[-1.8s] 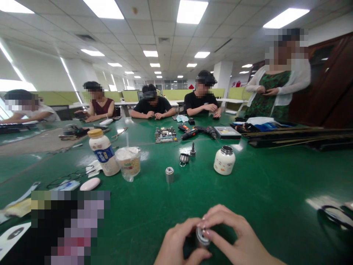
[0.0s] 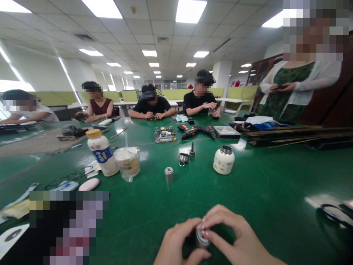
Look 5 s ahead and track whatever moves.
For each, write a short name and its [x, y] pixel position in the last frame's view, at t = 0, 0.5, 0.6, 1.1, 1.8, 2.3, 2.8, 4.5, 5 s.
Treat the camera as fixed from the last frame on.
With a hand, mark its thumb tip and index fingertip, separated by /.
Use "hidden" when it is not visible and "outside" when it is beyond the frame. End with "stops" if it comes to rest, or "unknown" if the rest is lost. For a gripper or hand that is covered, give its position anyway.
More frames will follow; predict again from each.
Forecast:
right hand: [205, 232]/[200, 231] [210, 201]/[207, 198] [210, 200]/[206, 197] [208, 229]/[203, 230] [216, 241]/[203, 225] [205, 218]/[204, 220] [212, 198]/[208, 195] [210, 204]/[205, 197] [205, 225]/[197, 227]

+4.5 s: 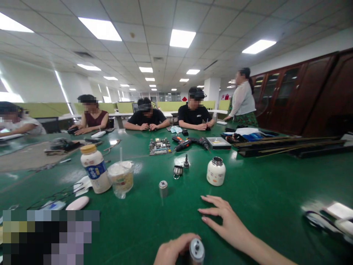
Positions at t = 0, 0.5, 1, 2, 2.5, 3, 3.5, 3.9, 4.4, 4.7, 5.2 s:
right hand: [204, 218]/[199, 212] [198, 241]/[191, 244] [203, 249]/[198, 256] [204, 216]/[200, 212] [200, 246]/[196, 248] [199, 248]/[191, 247] [203, 221]/[197, 213] [201, 224]/[197, 221] [204, 235]/[198, 226] [200, 244]/[196, 240] [204, 217]/[200, 209]

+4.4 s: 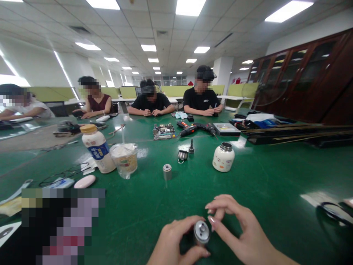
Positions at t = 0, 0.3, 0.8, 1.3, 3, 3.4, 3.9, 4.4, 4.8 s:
right hand: [210, 219]/[204, 210] [205, 226]/[201, 223] [209, 200]/[205, 193] [205, 228]/[200, 226] [207, 205]/[206, 198] [205, 227]/[200, 221] [199, 227]/[197, 227] [216, 231]/[207, 215] [215, 231]/[206, 219]

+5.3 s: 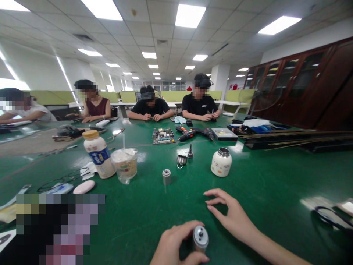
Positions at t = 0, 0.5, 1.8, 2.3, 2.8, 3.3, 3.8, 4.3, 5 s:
left hand: [207, 264]/[204, 227] [209, 263]/[205, 226] [205, 261]/[204, 230] [207, 264]/[204, 226] [208, 260]/[206, 228] [209, 259]/[204, 230] [207, 254]/[203, 230] [209, 258]/[205, 231] [210, 258]/[205, 230]
right hand: [208, 204]/[205, 196] [207, 231]/[203, 229] [201, 235]/[197, 235] [208, 205]/[207, 206] [209, 202]/[204, 200] [202, 234]/[196, 231] [201, 241]/[196, 232] [201, 234]/[197, 231] [208, 212]/[203, 205]

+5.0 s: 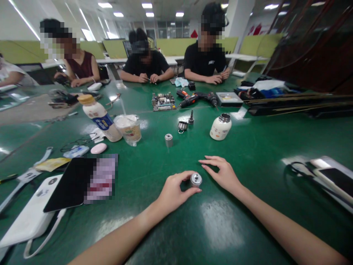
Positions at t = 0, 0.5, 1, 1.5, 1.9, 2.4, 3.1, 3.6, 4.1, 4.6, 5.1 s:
right hand: [203, 165]/[200, 161] [196, 181]/[191, 179] [197, 179]/[194, 178] [210, 190]/[194, 174] [201, 186]/[192, 178] [207, 165]/[204, 159] [200, 185]/[194, 178] [206, 187]/[195, 176] [203, 178]/[199, 176] [206, 168]/[204, 161] [200, 186]/[194, 184]

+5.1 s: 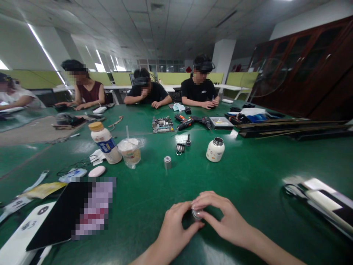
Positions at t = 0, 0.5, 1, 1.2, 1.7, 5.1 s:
right hand: [198, 212]/[193, 210] [200, 208]/[193, 206] [203, 214]/[188, 208] [214, 221]/[193, 193] [217, 221]/[194, 193] [200, 213]/[192, 205]

